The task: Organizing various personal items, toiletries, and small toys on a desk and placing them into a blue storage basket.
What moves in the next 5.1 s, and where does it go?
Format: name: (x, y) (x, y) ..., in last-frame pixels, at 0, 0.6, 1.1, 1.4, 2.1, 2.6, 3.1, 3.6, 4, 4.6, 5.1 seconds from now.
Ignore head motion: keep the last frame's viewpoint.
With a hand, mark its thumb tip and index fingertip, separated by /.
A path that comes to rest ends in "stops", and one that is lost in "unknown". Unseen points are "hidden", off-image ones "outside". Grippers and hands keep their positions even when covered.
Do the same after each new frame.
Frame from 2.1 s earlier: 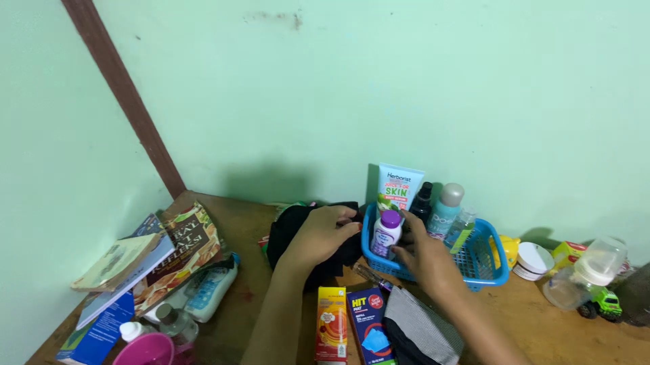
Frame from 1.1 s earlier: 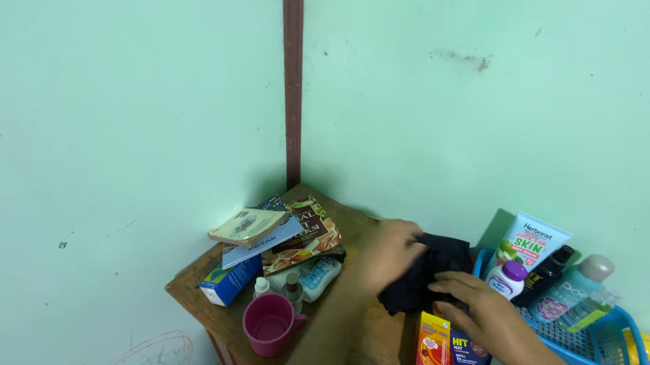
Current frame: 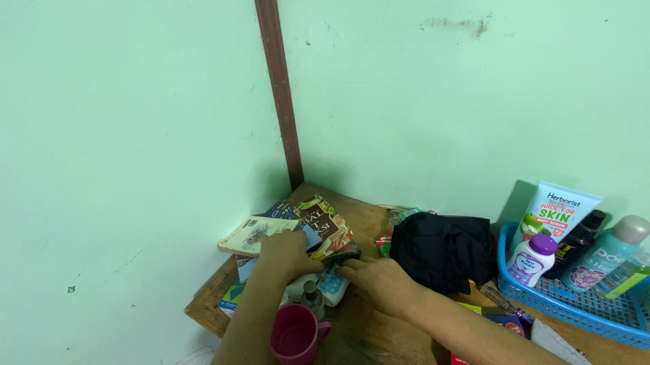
plain white bottle: (299, 287) (299, 287) (299, 287) (333, 267) (408, 269) (470, 268) (637, 303) outside (630, 293) (592, 284) (588, 278)
baby powder bottle with blue cap: (334, 284) (349, 288) (398, 334) stops
stack of books and magazines: (284, 231) (282, 228) (295, 230) (306, 220) (316, 228) (310, 241) stops
left hand: (320, 271)/(299, 249) (321, 243)/(304, 249) (329, 237)/(312, 245) (342, 228)/(329, 235) (364, 239)/(346, 246) (432, 269)/(436, 240) (573, 299)/(557, 261) (608, 295)/(587, 253) (597, 288)/(584, 245) (554, 264)/(564, 246) (515, 254)/(514, 242)
right hand: (359, 288)/(339, 272) (371, 285)/(348, 267) (348, 259)/(327, 245) (363, 253)/(344, 240) (411, 255)/(393, 234) (462, 243)/(448, 211) (598, 261)/(578, 221) (636, 263)/(620, 230) (612, 269)/(604, 235) (574, 276)/(573, 240) (581, 267)/(593, 237)

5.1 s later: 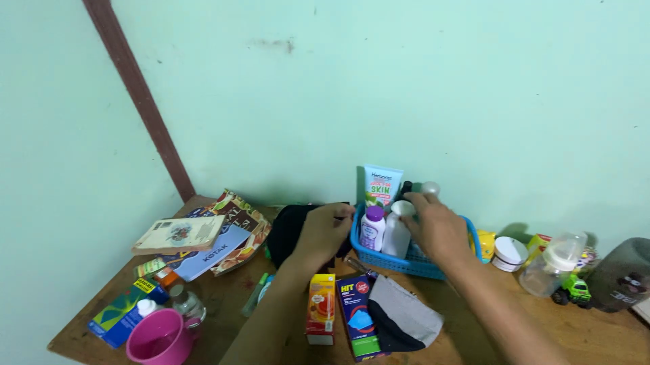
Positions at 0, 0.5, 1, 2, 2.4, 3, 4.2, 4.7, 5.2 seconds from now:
baby powder bottle with blue cap: (265, 289) (265, 289) (268, 317) (292, 283) (363, 246) (429, 238) stops
left hand: (350, 218)/(352, 209) (275, 238)/(274, 228) (268, 283)/(262, 275) (288, 266)/(286, 253) (353, 237)/(349, 222) (426, 228)/(426, 212) (358, 223)/(358, 215) (222, 221)/(223, 215) (161, 235)/(158, 233)
right hand: (398, 221)/(405, 196) (317, 246)/(316, 226) (267, 303)/(270, 269) (284, 280)/(287, 241) (357, 248)/(357, 211) (432, 237)/(432, 204) (418, 218)/(425, 197) (275, 248)/(272, 231) (223, 243)/(222, 228)

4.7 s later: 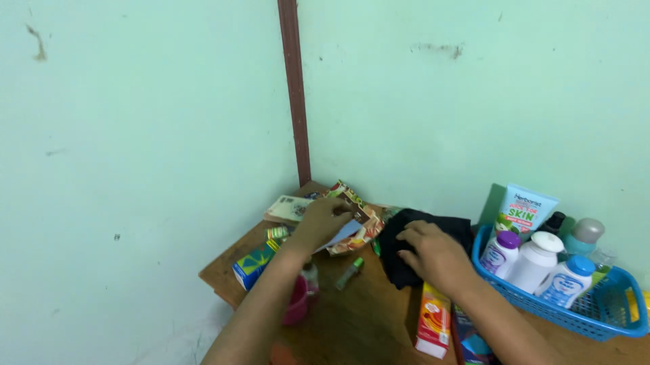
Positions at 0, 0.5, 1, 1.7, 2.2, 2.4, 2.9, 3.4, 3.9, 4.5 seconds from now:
small oil bottle with yellow cap: (277, 232) (277, 232) (277, 232) (277, 232) (281, 233) (282, 231) (293, 203) (368, 210) (503, 255) outside
small orange bottle with green cap: (287, 248) (287, 248) (287, 248) (287, 248) (287, 248) (287, 244) (326, 222) (406, 231) (552, 272) outside
left hand: (352, 215)/(350, 210) (279, 214)/(275, 211) (285, 216)/(282, 215) (292, 229)/(291, 223) (286, 247)/(284, 237) (288, 243)/(291, 235) (304, 215)/(302, 202) (371, 220)/(368, 208) (483, 262)/(477, 244) (626, 310)/(616, 289)
right hand: (404, 252)/(402, 235) (338, 235)/(338, 221) (321, 222)/(329, 207) (311, 245)/(302, 219) (304, 251)/(301, 241) (303, 247)/(301, 240) (335, 222)/(335, 213) (419, 233)/(415, 218) (567, 276)/(559, 256) outside/(646, 282)

